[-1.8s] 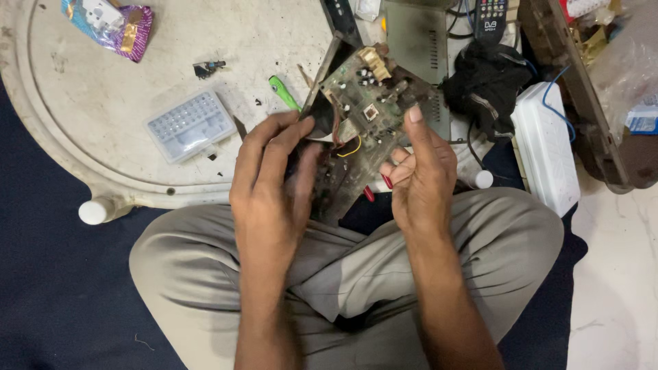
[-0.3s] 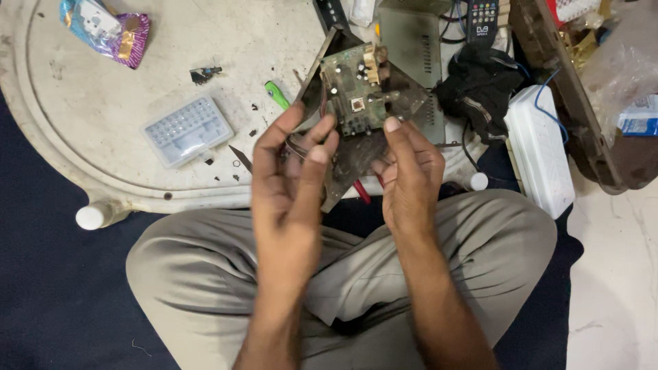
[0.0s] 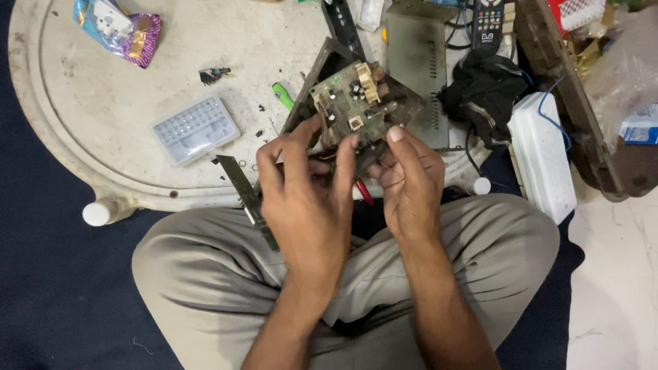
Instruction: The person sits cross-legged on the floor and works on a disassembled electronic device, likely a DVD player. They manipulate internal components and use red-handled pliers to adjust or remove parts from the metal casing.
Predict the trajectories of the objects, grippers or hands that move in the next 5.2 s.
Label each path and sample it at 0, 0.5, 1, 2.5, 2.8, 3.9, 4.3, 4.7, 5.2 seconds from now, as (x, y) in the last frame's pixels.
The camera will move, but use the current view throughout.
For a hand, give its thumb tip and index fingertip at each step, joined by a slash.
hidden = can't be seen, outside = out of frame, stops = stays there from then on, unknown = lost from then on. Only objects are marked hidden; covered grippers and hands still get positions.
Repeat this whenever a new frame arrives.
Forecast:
main circuit board: (355, 106) (344, 124) (337, 135) (400, 108) (400, 103) (405, 102) (409, 101) (410, 102) (374, 123)
dark metal casing: (344, 134) (338, 136) (343, 154) (357, 131) (358, 129) (358, 116) (360, 117) (362, 120) (365, 110)
narrow green circuit board: (247, 200) (245, 193) hidden hidden (289, 145) (363, 248) (367, 237) (374, 210) (367, 209)
white ribbon cable: hidden hidden hidden (344, 146) (341, 146) (325, 149) (343, 130) (362, 141) hidden
left hand: (347, 147)/(314, 123) (331, 144)/(305, 119) (320, 157)/(299, 144) (315, 171)/(299, 172) (323, 172)/(311, 177) (303, 157)/(310, 168) (327, 155)/(314, 140) (347, 167)/(337, 154) (363, 137)/(370, 99)
right hand: (398, 133)/(379, 126) (368, 155)/(371, 129) (361, 156)/(366, 135) (415, 121)/(413, 127) (415, 124)/(414, 121) (422, 122)/(419, 120) (422, 117)/(411, 114) (430, 115)/(418, 109) (394, 130)/(390, 122)

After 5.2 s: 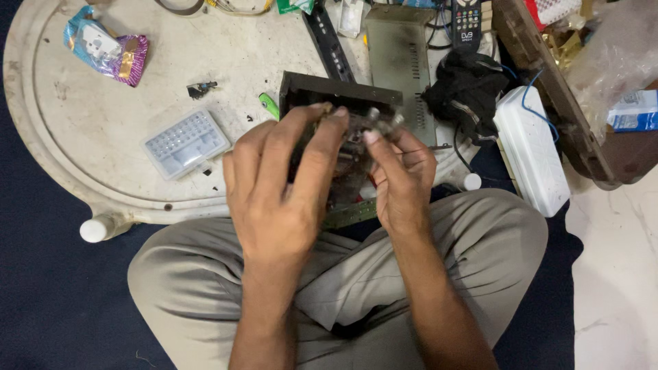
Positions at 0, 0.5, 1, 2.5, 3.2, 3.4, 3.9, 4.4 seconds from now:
main circuit board: (350, 131) (344, 119) (349, 117) (341, 115) (329, 116) (336, 113) stops
dark metal casing: (339, 118) (355, 114) (357, 115) (350, 127) (343, 129) (351, 128) (351, 132) (358, 138)
narrow green circuit board: (347, 215) (350, 211) (358, 205) (346, 205) (344, 205) (347, 207) (351, 210) (357, 217)
left hand: (335, 146)/(337, 109) (317, 135)/(294, 124) (323, 142)/(299, 140) (316, 135)/(292, 127) (313, 137)/(279, 121) (318, 135)/(284, 118) (318, 138)/(288, 120) (316, 139)/(296, 118)
right hand: (373, 135)/(369, 127) (385, 130)/(380, 104) (374, 136)/(383, 107) (351, 142)/(374, 106) (345, 145)/(364, 108) (352, 139)/(371, 101) (351, 144)/(366, 110) (351, 138)/(366, 104)

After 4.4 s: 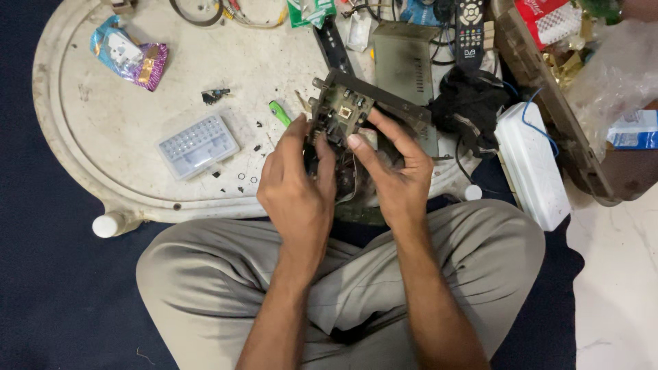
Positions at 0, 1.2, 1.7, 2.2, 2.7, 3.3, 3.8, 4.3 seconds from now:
main circuit board: (339, 115) (335, 122) (341, 129) hidden hidden hidden hidden hidden
dark metal casing: (360, 139) (354, 146) (327, 135) (354, 132) (359, 139) (356, 133) (350, 126) (346, 129)
left hand: (321, 139)/(302, 118) (327, 164)/(304, 138) (336, 164)/(304, 137) (354, 172)/(339, 147) (354, 176)/(328, 149) (350, 178)/(347, 142) (349, 177)/(343, 140) (352, 168)/(355, 130)
right hand: (353, 140)/(369, 108) (357, 140)/(367, 115) (355, 145)/(359, 108) (364, 150)/(365, 120) (375, 150)/(372, 121) (373, 159)/(372, 128) (369, 154)/(376, 132) (385, 144)/(394, 113)

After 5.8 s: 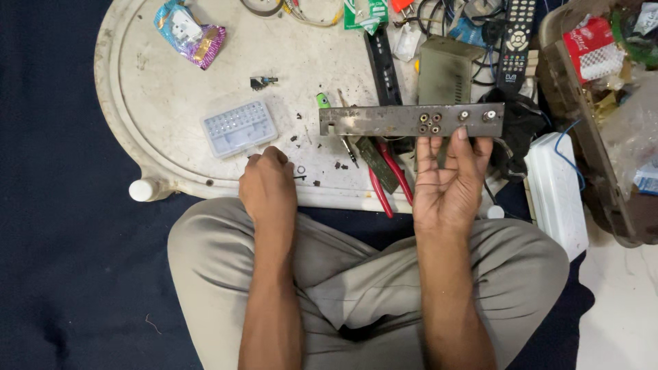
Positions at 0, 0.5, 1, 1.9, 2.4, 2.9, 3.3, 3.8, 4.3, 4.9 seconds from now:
dark metal casing: (411, 120) (405, 122) (395, 121) (395, 120) stops
small metal nut: hidden (319, 145) (396, 140) (403, 138) (401, 137) stops
left hand: (287, 165)/(278, 161) (312, 151)/(305, 151) (390, 145)/(391, 126) (402, 154)/(395, 124) (398, 152)/(393, 124) (394, 153)/(392, 125) (401, 152)/(373, 117) (400, 152)/(392, 127) (396, 150)/(395, 124) (402, 153)/(378, 125)
right hand: (459, 135)/(475, 124) (450, 139)/(474, 123) (419, 148)/(439, 124) (414, 157)/(424, 134) (408, 157)/(425, 128) (406, 157)/(422, 131) (410, 159)/(425, 133) (408, 158)/(423, 134) (412, 160)/(428, 132) (413, 162)/(427, 135)

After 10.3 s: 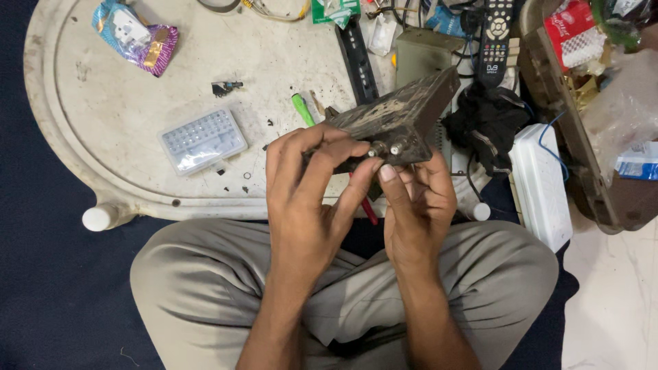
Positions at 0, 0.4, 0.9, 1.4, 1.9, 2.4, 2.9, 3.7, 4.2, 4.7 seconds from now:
dark metal casing: (382, 121) (385, 123) (387, 118) (380, 124) (388, 130) (381, 125) (386, 120) (384, 108) (382, 104) (373, 106)
small metal nut: (372, 152) (375, 152) (377, 155) (386, 159) (388, 157) (382, 154) (380, 150) (372, 127) hidden hidden
left hand: (373, 166)/(355, 140) (375, 166)/(358, 145) (377, 167)/(362, 146) (382, 175)/(373, 148) (387, 172)/(364, 147) (385, 166)/(366, 148) (378, 164)/(364, 144) (372, 144)/(355, 124) (371, 131)/(353, 129) (354, 134)/(336, 117)
right hand: (388, 171)/(404, 137) (387, 170)/(402, 140) (384, 172)/(398, 147) (385, 173)/(398, 148) (386, 174)/(401, 148) (383, 170)/(398, 144) (378, 166)/(394, 139) (376, 152)/(392, 119) (373, 145)/(391, 107) (358, 152)/(380, 113)

